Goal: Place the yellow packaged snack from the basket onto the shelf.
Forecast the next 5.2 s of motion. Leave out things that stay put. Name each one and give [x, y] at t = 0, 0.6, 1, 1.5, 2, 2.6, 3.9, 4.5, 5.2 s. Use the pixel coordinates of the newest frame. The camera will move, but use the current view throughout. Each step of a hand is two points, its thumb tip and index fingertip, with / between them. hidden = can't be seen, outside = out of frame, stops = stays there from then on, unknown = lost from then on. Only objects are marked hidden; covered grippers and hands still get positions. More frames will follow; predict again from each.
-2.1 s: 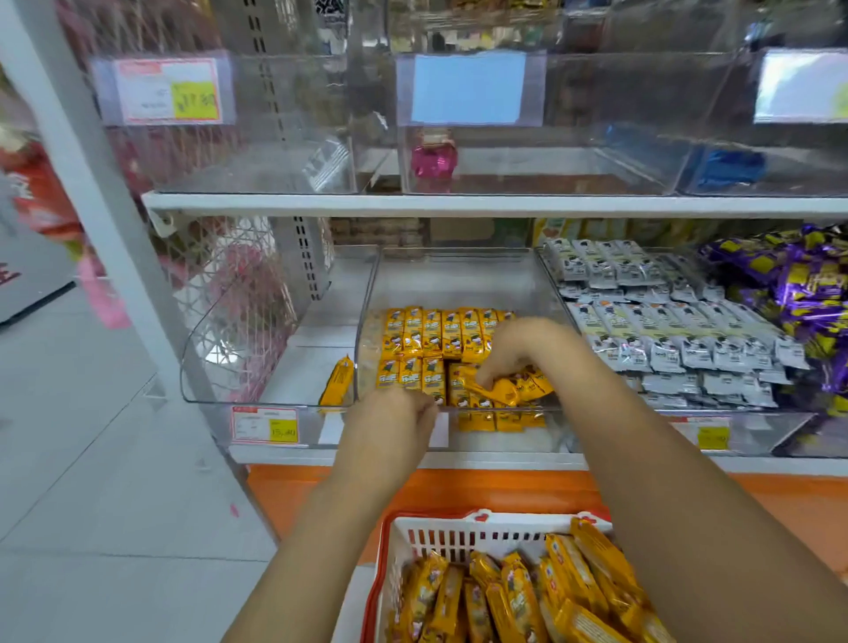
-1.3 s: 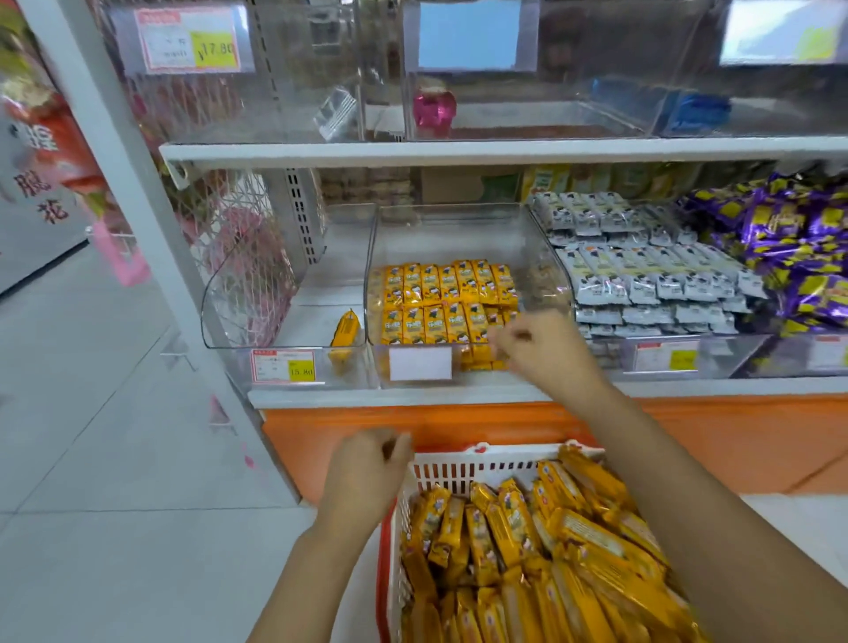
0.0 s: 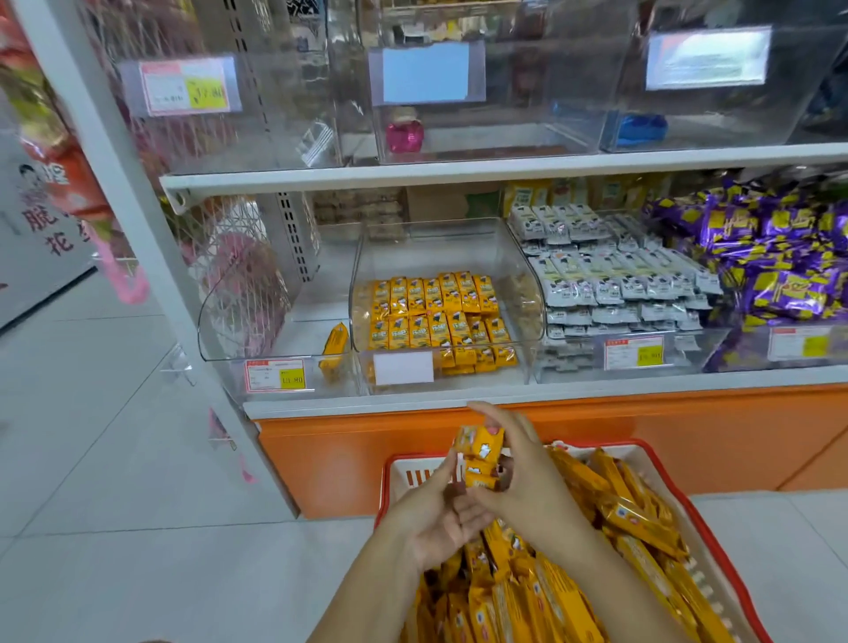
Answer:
pair of yellow snack packets: [480, 456] [493, 439] [509, 432] [494, 426] [481, 286] [480, 310] [488, 324] stops
yellow snack packet: hidden hidden hidden hidden hidden hidden hidden [495, 487] [469, 410]
yellow snack packet: hidden hidden hidden hidden hidden hidden hidden [518, 476] [521, 387]
left hand: [465, 450]/[482, 474] [495, 440]/[506, 444] [500, 424]/[505, 423] [502, 375]/[518, 406] [416, 319]/[434, 327] [415, 354]/[429, 338] [406, 550]/[393, 561] [511, 508]/[494, 530] [477, 405]/[490, 418]
right hand: [469, 489]/[462, 412] [507, 457]/[519, 435] [522, 442]/[536, 425] [523, 429]/[483, 356] [486, 320]/[486, 270] [486, 323]/[486, 321] [572, 610]/[589, 558] [478, 516]/[532, 462] [533, 391]/[531, 391]

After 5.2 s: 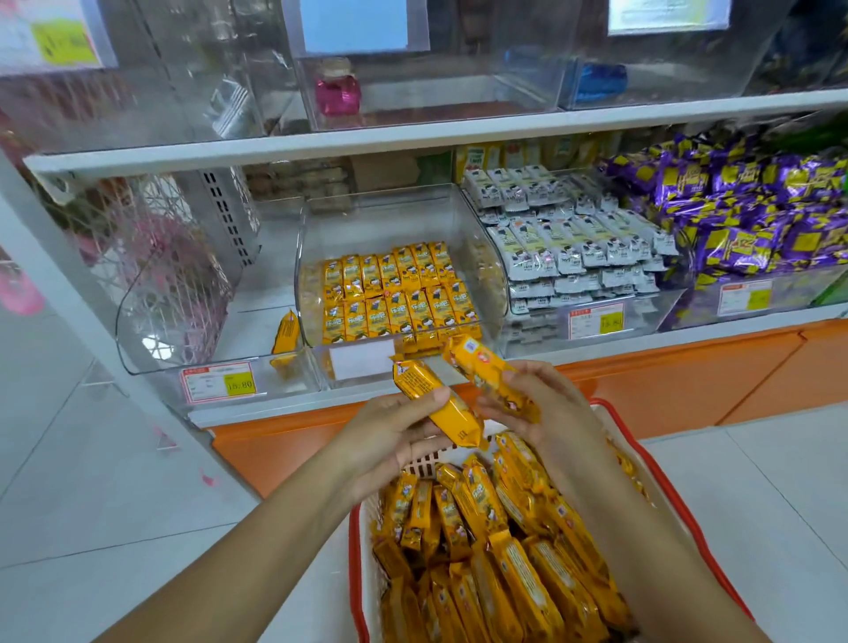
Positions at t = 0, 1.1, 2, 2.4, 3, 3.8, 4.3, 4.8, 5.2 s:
yellow snack packet: [437, 402] [438, 372] [328, 258] [328, 272] stops
yellow snack packet: [489, 373] [465, 357] [346, 249] [345, 255] [348, 262] stops
pair of yellow snack packets: hidden hidden hidden hidden hidden [422, 599] [414, 484] [414, 420] [423, 393]
left hand: [445, 397]/[459, 406] [433, 369]/[451, 351] [307, 327]/[306, 284] [309, 390]/[311, 340] [336, 599]/[339, 588] [349, 595]/[335, 617] [404, 538]/[384, 590] [393, 422]/[407, 421] [388, 380]/[421, 375]
right hand: [502, 375]/[500, 375] [483, 352]/[460, 332] [323, 257]/[355, 238] [338, 263]/[351, 256] [412, 563]/[417, 529] [423, 631]/[403, 579] [409, 467]/[418, 442] [436, 427]/[442, 392] [437, 409]/[448, 383]

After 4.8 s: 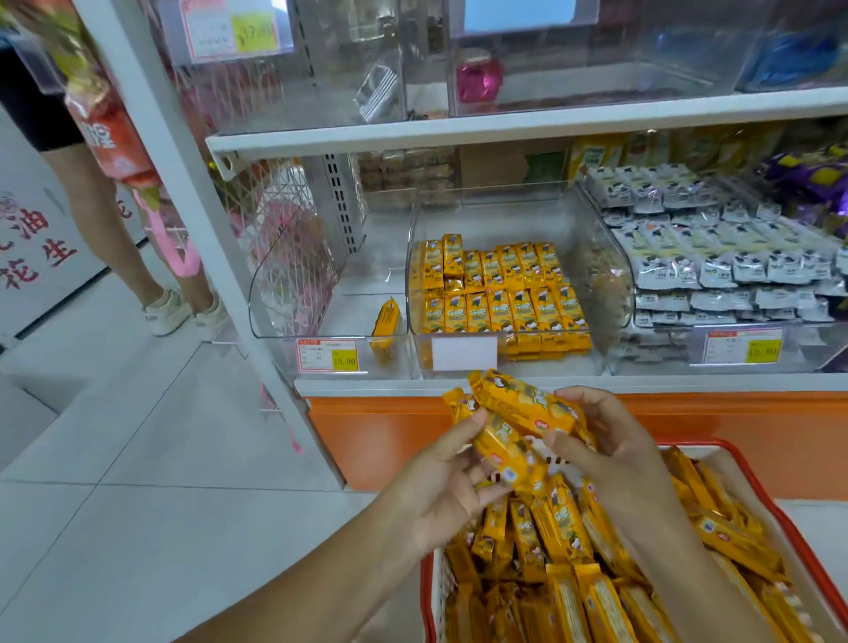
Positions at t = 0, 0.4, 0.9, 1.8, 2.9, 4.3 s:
pair of yellow snack packets: [513, 424] [530, 396] [548, 396] [511, 245] [482, 255] [482, 255]
left hand: [494, 422]/[505, 424] [494, 377]/[529, 378] [532, 339]/[557, 368] [407, 296]/[424, 277] [440, 483]/[434, 505] [496, 583]/[475, 585]
right hand: [539, 436]/[551, 400] [548, 416]/[564, 390] [580, 395]/[566, 343] [503, 270]/[530, 245] [486, 385]/[514, 402] [548, 500]/[557, 485]

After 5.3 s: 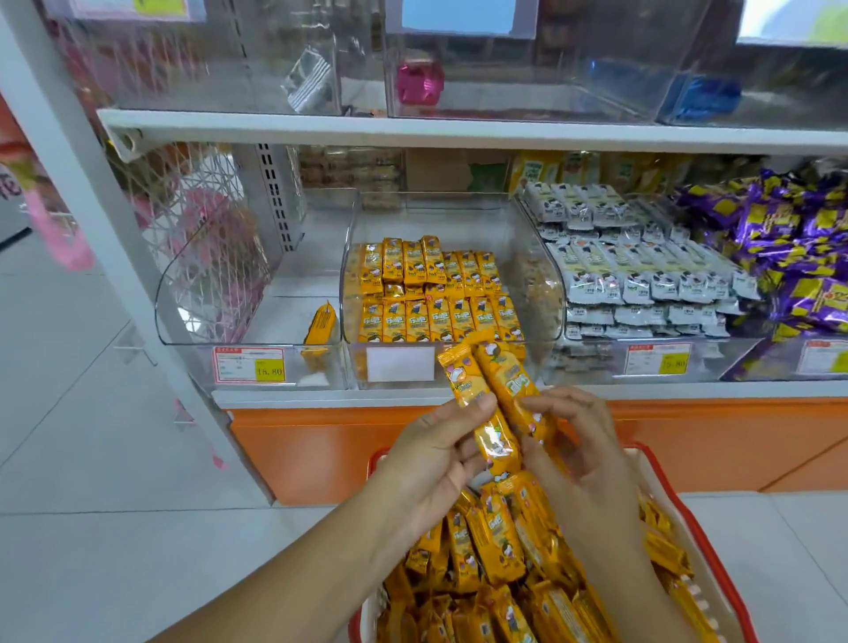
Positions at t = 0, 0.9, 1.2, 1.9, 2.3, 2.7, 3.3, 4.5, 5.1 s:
pair of yellow snack packets: [494, 398] [488, 298] [488, 264] [475, 278] [461, 259] stops
yellow snack packet: hidden hidden hidden hidden hidden hidden hidden [454, 457] [475, 392]
yellow snack packet: hidden hidden hidden hidden hidden hidden hidden [534, 468] [507, 379]
left hand: [499, 409]/[511, 400] [475, 308]/[490, 315] [363, 264]/[351, 236] [361, 299]/[365, 285] [361, 297]/[360, 280] [364, 312]/[362, 293] [368, 601]/[353, 627] [464, 437]/[461, 443] [497, 374]/[497, 377]
right hand: [514, 437]/[521, 404] [474, 337]/[504, 256] [514, 282]/[484, 230] [491, 258]/[492, 228] [451, 286]/[460, 245] [462, 272]/[467, 258] [509, 632]/[553, 587] [498, 438]/[497, 409] [491, 349]/[516, 339]

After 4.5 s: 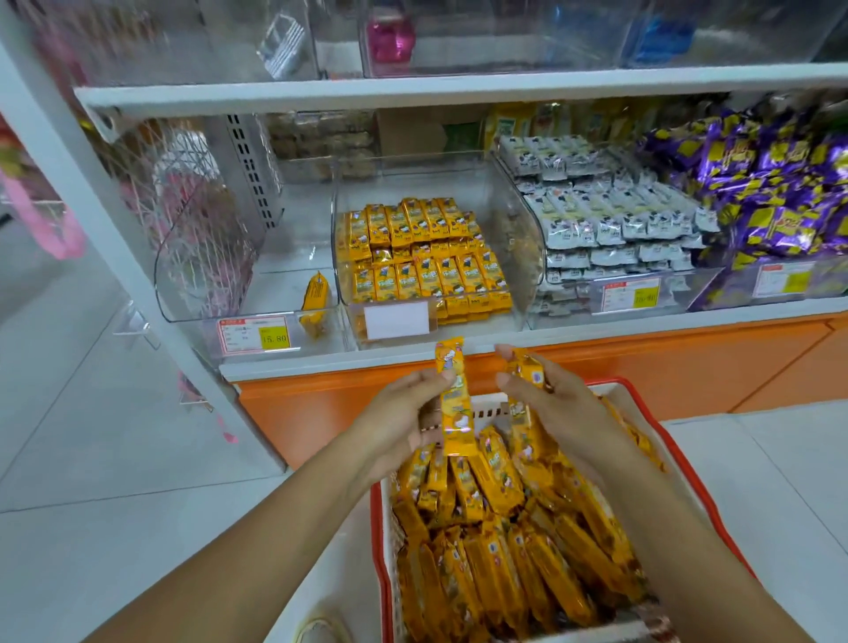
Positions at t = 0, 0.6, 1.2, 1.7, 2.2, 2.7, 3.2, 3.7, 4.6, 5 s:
yellow snack packet: [454, 396] [469, 336] [454, 200] [450, 195] [380, 264] [361, 263] [362, 271] stops
yellow snack packet: [526, 398] [496, 319] [475, 198] [461, 195] [472, 214] stops
yellow snack packet: hidden hidden hidden hidden hidden hidden hidden hidden [425, 475] [419, 407]
left hand: [462, 377]/[459, 384] [488, 317]/[488, 322] [371, 233]/[369, 213] [361, 268]/[353, 263] [336, 263]/[351, 254] [339, 275]/[346, 254] [336, 298]/[346, 275] [370, 491]/[363, 513] [383, 497]/[369, 503] [421, 391]/[428, 422]
right hand: [492, 373]/[489, 350] [480, 294]/[502, 284] [458, 227]/[481, 175] [447, 193]/[471, 203] [400, 268]/[408, 268] [352, 284]/[383, 245] [374, 258]/[370, 267] [433, 503]/[411, 446] [430, 488]/[414, 458] [432, 454]/[410, 408]

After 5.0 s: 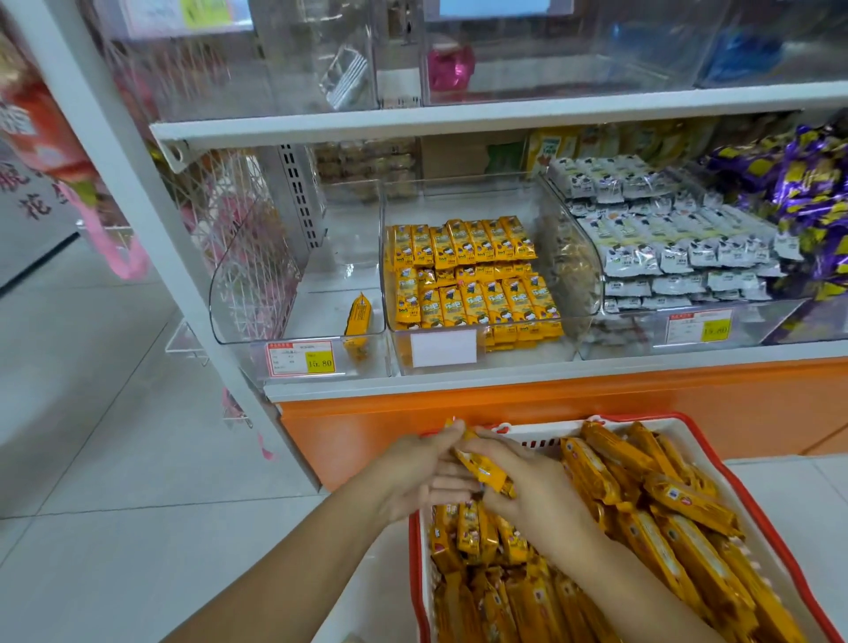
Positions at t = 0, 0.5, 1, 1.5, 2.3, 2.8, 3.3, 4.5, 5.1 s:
yellow snack packet: [465, 440] [464, 409] [470, 398] [521, 392] [477, 311] [485, 307] [483, 303] [429, 299] [429, 299]
yellow snack packet: [488, 471] [508, 380] [555, 392] [557, 391] [534, 276] [518, 298] [510, 297] [456, 298] [456, 298]
left hand: [468, 424]/[473, 457] [476, 399]/[489, 402] [492, 383]/[505, 389] [513, 362]/[556, 373] [463, 288]/[502, 289] [476, 290]/[507, 280] [475, 284]/[497, 276] [397, 359]/[413, 347] [421, 574]/[409, 593]
right hand: [478, 491]/[456, 442] [514, 411]/[500, 365] [565, 357]/[548, 334] [551, 345]/[564, 329] [549, 294]/[523, 259] [531, 302]/[508, 310] [484, 299]/[492, 260] [472, 309]/[490, 334] [525, 609]/[513, 567]

